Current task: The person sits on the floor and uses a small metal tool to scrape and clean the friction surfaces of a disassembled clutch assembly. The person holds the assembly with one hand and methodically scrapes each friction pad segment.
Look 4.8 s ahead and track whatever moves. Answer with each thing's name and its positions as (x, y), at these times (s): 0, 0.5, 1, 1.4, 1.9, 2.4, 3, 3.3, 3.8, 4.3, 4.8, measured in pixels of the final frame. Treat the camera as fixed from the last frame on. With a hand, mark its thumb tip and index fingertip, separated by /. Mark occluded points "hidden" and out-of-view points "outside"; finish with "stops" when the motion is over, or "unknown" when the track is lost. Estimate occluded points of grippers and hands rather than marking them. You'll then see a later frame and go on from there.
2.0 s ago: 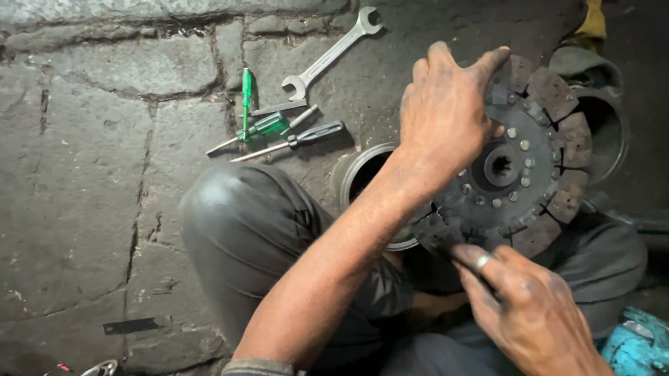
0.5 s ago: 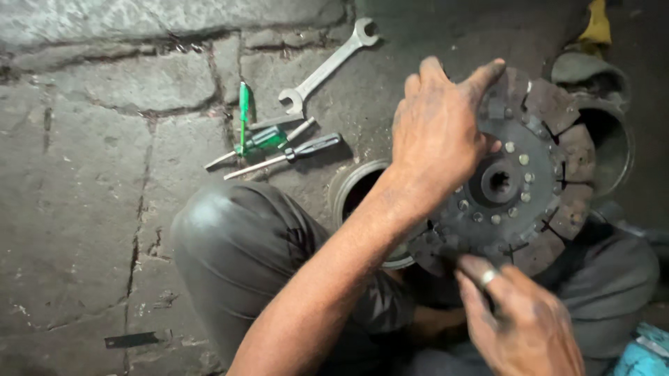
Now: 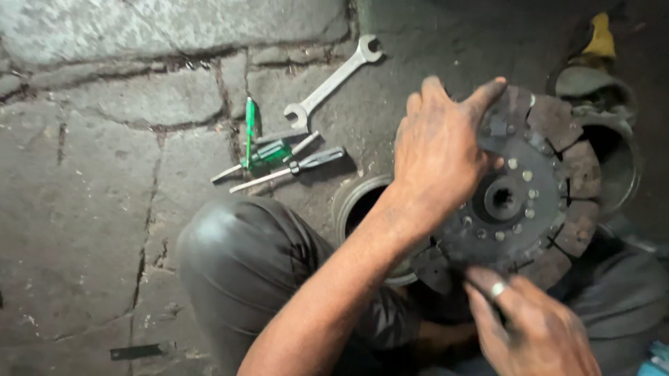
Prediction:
small green-handled metal scraper: (489, 301) (510, 325) (491, 279) (499, 278) (509, 270) (503, 262) (495, 255) (489, 250) stops
left hand: (494, 161)/(500, 75) (493, 153)/(500, 60) (462, 100)/(458, 112) (463, 103)/(460, 113) (456, 105)/(454, 113) (458, 102)/(453, 108) (456, 102)/(452, 114) (457, 101)/(449, 102) stops
right hand: (474, 296)/(473, 269) (503, 333)/(495, 297) (508, 297)/(488, 260) (502, 288)/(489, 251) (510, 278)/(502, 249) (512, 276)/(497, 237) (501, 266)/(493, 232) (491, 259)/(483, 222) (492, 256)/(483, 219) (491, 258)/(483, 224) (490, 261)/(480, 225)

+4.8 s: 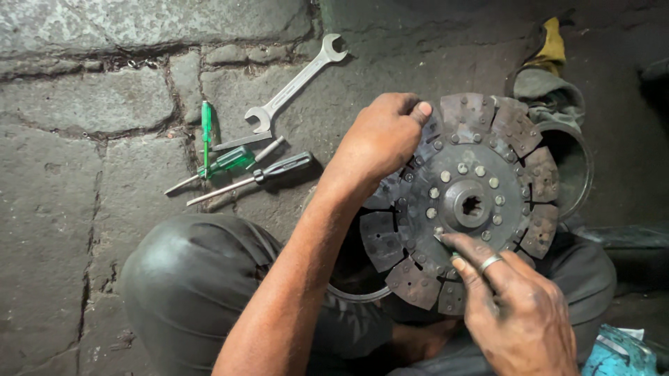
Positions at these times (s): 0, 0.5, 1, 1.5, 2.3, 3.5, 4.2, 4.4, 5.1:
small green-handled metal scraper: (459, 257) (457, 259) (454, 235) (456, 245) (447, 252) (429, 254) (436, 251) (436, 248) (437, 236)
right hand: (461, 266)/(451, 229) (458, 263)/(449, 229) (454, 245)/(448, 211) (453, 251)/(449, 220) (443, 254)/(435, 223) (432, 258)/(422, 226) (438, 255)/(432, 226) (438, 254)/(431, 226) (433, 240)/(430, 212)

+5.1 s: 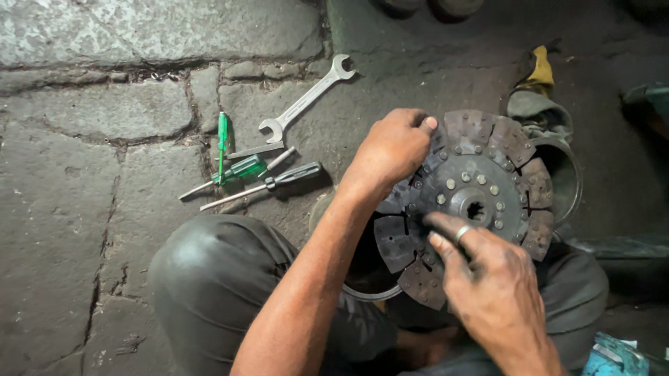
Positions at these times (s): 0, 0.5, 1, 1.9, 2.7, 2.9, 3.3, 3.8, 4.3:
small green-handled metal scraper: (441, 235) (438, 237) (436, 241) (441, 228) (439, 262) (434, 262) (426, 251) (423, 244) (422, 246)
right hand: (438, 239)/(433, 214) (437, 243)/(433, 215) (432, 239)/(430, 215) (443, 243)/(437, 216) (441, 265)/(431, 235) (438, 267)/(426, 233) (436, 270)/(423, 236) (433, 260)/(422, 232) (429, 263)/(419, 232)

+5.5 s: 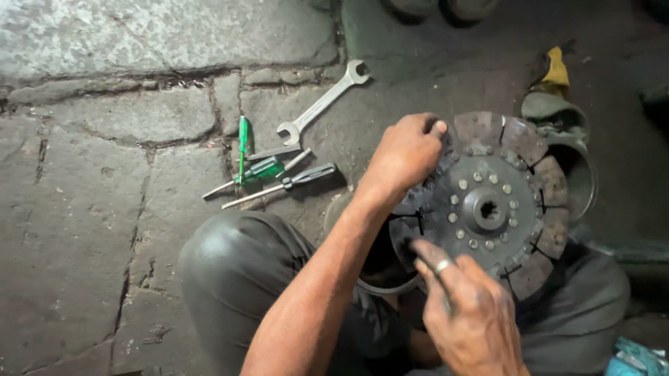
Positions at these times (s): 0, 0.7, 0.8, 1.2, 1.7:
right hand: (423, 260)/(418, 231) (421, 275)/(414, 245) (419, 271)/(411, 239) (419, 275)/(412, 247) (422, 279)/(412, 247)

